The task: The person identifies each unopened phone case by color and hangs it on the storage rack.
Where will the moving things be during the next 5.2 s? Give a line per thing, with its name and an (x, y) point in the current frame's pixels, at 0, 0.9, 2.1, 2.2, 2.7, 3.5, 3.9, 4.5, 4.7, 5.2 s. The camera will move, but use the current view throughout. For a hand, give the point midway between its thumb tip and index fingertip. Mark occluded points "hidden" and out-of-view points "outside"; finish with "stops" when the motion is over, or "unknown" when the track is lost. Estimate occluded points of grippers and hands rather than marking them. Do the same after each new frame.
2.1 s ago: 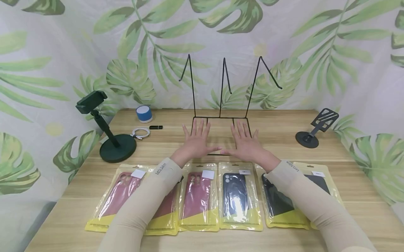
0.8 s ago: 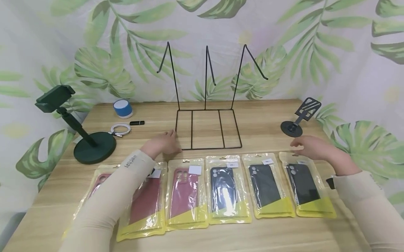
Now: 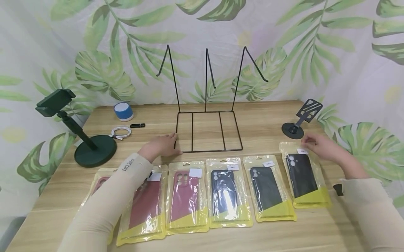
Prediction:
black phone case in yellow packet: (303, 175) (267, 122) (237, 85) (236, 84) (233, 77) (234, 74) stops
right hand: (293, 145) (279, 95) (249, 62) (248, 61) (246, 55) (251, 52) (255, 105) (252, 154) (254, 157) (258, 158)

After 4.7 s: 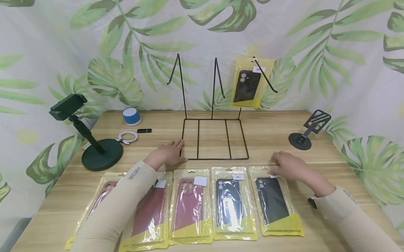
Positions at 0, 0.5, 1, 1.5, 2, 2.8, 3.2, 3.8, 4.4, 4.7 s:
black phone case in yellow packet: (273, 200) (273, 197) (272, 174) (270, 149) (264, 123) (260, 113) (258, 111) (254, 100) (250, 93) (249, 90)
right hand: (261, 166) (266, 167) (274, 143) (279, 129) (278, 98) (271, 89) (267, 84) (261, 74) (257, 68) (256, 66)

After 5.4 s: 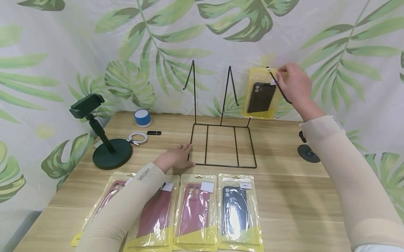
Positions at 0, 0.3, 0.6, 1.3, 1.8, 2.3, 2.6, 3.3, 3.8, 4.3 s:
black phone case in yellow packet: (238, 212) (238, 212) (238, 212) (238, 212) (238, 212) (239, 211) (240, 205) (253, 188) (269, 152) (277, 129)
right hand: (271, 73) (277, 77) (273, 105) (239, 170) (236, 178) (239, 179) (241, 173) (262, 158) (287, 131) (296, 105)

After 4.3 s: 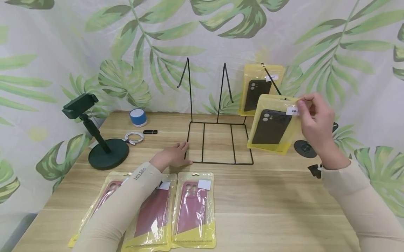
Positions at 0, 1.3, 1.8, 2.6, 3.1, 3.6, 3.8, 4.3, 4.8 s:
black phone case in yellow packet: (272, 126) (262, 104) (258, 98) stops
pink phone case in yellow packet: (193, 209) (193, 209) (193, 209) (193, 209) (193, 209) (193, 209) (194, 210) (197, 212) (202, 198)
right hand: (290, 101) (272, 79) (268, 74) (259, 128) (240, 155) stops

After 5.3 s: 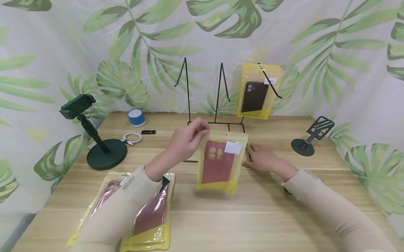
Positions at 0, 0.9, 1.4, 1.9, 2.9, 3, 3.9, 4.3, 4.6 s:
pink phone case in yellow packet: (220, 162) (227, 129) (225, 120) (224, 108) (223, 93) (223, 93) (218, 89) stops
left hand: (201, 130) (205, 98) (206, 91) (206, 82) (205, 71) (205, 71) (190, 120) (170, 158) (149, 175)

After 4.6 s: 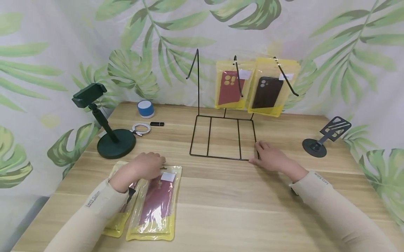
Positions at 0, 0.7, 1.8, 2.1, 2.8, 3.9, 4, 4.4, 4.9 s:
pink phone case in yellow packet: (157, 201) (156, 203) (213, 161) (228, 145) (239, 125) (235, 96) (234, 95) (233, 91) (233, 91)
left hand: (156, 168) (151, 170) (203, 137) (219, 115) (231, 86) (226, 72) (225, 71) (222, 68) (216, 70)

